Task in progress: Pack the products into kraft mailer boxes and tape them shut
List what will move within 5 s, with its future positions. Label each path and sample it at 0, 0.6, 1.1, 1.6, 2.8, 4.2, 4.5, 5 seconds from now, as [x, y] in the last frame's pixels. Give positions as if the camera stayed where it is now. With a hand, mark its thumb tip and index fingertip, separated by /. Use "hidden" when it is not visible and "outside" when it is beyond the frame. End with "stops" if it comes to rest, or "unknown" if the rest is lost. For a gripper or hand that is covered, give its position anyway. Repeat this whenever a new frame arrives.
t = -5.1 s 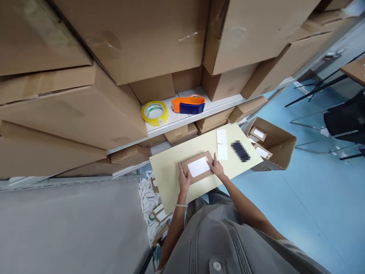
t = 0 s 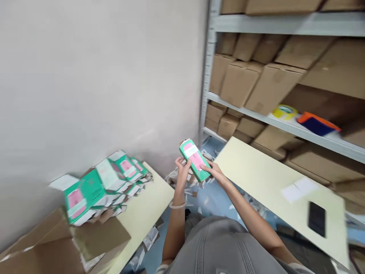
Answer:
green and pink product box: [196, 160] [257, 187] [255, 174] [259, 177] [262, 179] [332, 151] stops
pale blue thermos bottle: hidden hidden hidden hidden [247, 167] [333, 133] [344, 132] [332, 126]
left hand: [189, 159]/[182, 159] [258, 170]/[253, 168] [257, 166]/[253, 164] [251, 164]/[250, 167] [249, 172]/[243, 164] [313, 127]/[306, 132] [322, 117]/[315, 124] [337, 144]/[330, 130]
right hand: [201, 167]/[199, 166] [272, 191]/[270, 187] [269, 182]/[269, 174] [282, 187]/[280, 188] [281, 185]/[278, 185] outside outside [323, 141]/[318, 141]

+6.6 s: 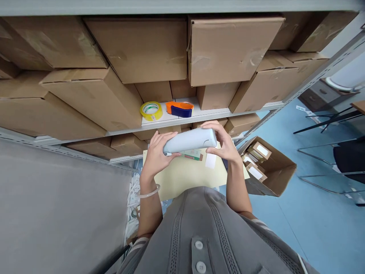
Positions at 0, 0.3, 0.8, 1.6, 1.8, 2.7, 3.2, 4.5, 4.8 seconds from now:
green and pink product box: [192, 155] [192, 155] [192, 155] [192, 155] [192, 155] [188, 151] [187, 151] [185, 163] [187, 166]
pale blue thermos bottle: [190, 141] [190, 144] [190, 141] [192, 116] [181, 127] [186, 151] [210, 166] [199, 155] [191, 161]
left hand: [183, 153]/[177, 134] [183, 157]/[178, 136] [183, 155]/[172, 133] [180, 134]/[185, 127] [176, 133]/[184, 130] [184, 161]/[181, 148] [188, 166]/[190, 154] [187, 171]/[184, 161] [186, 173]/[185, 162]
right hand: [207, 153]/[202, 129] [215, 152]/[207, 131] [211, 139]/[210, 121] [194, 145]/[195, 133] [190, 152]/[179, 151] [189, 151]/[192, 138] [214, 166]/[221, 164] [207, 152]/[214, 147] [193, 161]/[198, 153]

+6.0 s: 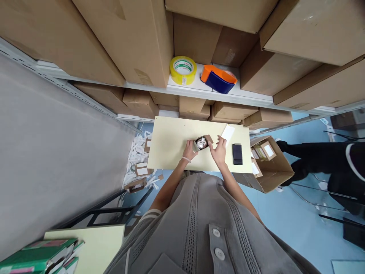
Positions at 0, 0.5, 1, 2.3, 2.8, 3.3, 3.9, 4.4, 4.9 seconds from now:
green and pink product box: [200, 144] [202, 140] [208, 144] [197, 144] [200, 144] [199, 145] [177, 134] [169, 130] [170, 126]
left hand: [197, 152]/[196, 142] [199, 149]/[198, 138] [199, 146]/[198, 144] [200, 146]/[197, 136] [200, 145]/[199, 138] [199, 143]/[197, 141] [176, 132]/[174, 132] [166, 126]/[164, 127] [100, 196]/[96, 187]
right hand: [210, 142]/[216, 135] [199, 143]/[203, 134] [220, 143]/[219, 141] [206, 147]/[202, 139] [204, 146]/[205, 139] [204, 144]/[201, 143] [180, 132]/[179, 130] [175, 124]/[176, 124] [215, 129]/[210, 122]

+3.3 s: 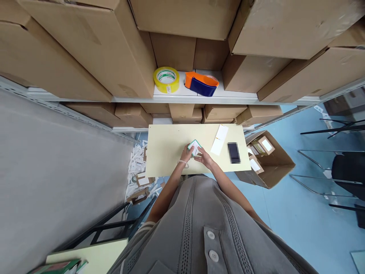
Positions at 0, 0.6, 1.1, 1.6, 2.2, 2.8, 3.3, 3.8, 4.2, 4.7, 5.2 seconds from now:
green and pink product box: [195, 148] [171, 140] [162, 137] stops
left hand: [193, 146]/[191, 144] [170, 138]/[168, 138] [159, 133]/[157, 135] [96, 211]/[93, 203] outside unknown
right hand: [198, 147]/[196, 146] [173, 138]/[173, 136] [167, 130]/[169, 130] [204, 131]/[200, 125] [152, 201]/[147, 181] outside unknown

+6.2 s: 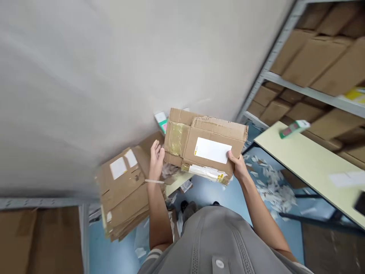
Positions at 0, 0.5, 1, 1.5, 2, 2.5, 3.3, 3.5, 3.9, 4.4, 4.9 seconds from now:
folding kraft box with old tape and labels: [205, 147] [304, 163] [336, 151] [332, 150] [333, 148] [321, 146] [320, 152] [318, 153] [319, 153] [320, 152] [318, 154]
left hand: [163, 149]/[158, 140] [274, 143]/[269, 137] [303, 138]/[305, 133] [305, 142]/[309, 138] [309, 148]/[307, 145] [308, 140]/[303, 135] [304, 145]/[300, 143] [301, 147]/[299, 140] [304, 145]/[309, 140] [317, 156]/[319, 149] [314, 156]/[318, 150]
right hand: [228, 152]/[225, 148] [356, 183]/[342, 180] outside [353, 161]/[357, 163] [361, 161]/[353, 162] [343, 156]/[336, 158] [341, 162]/[348, 162] [336, 165]/[355, 160] [336, 163]/[340, 157] [346, 158]/[348, 154] outside

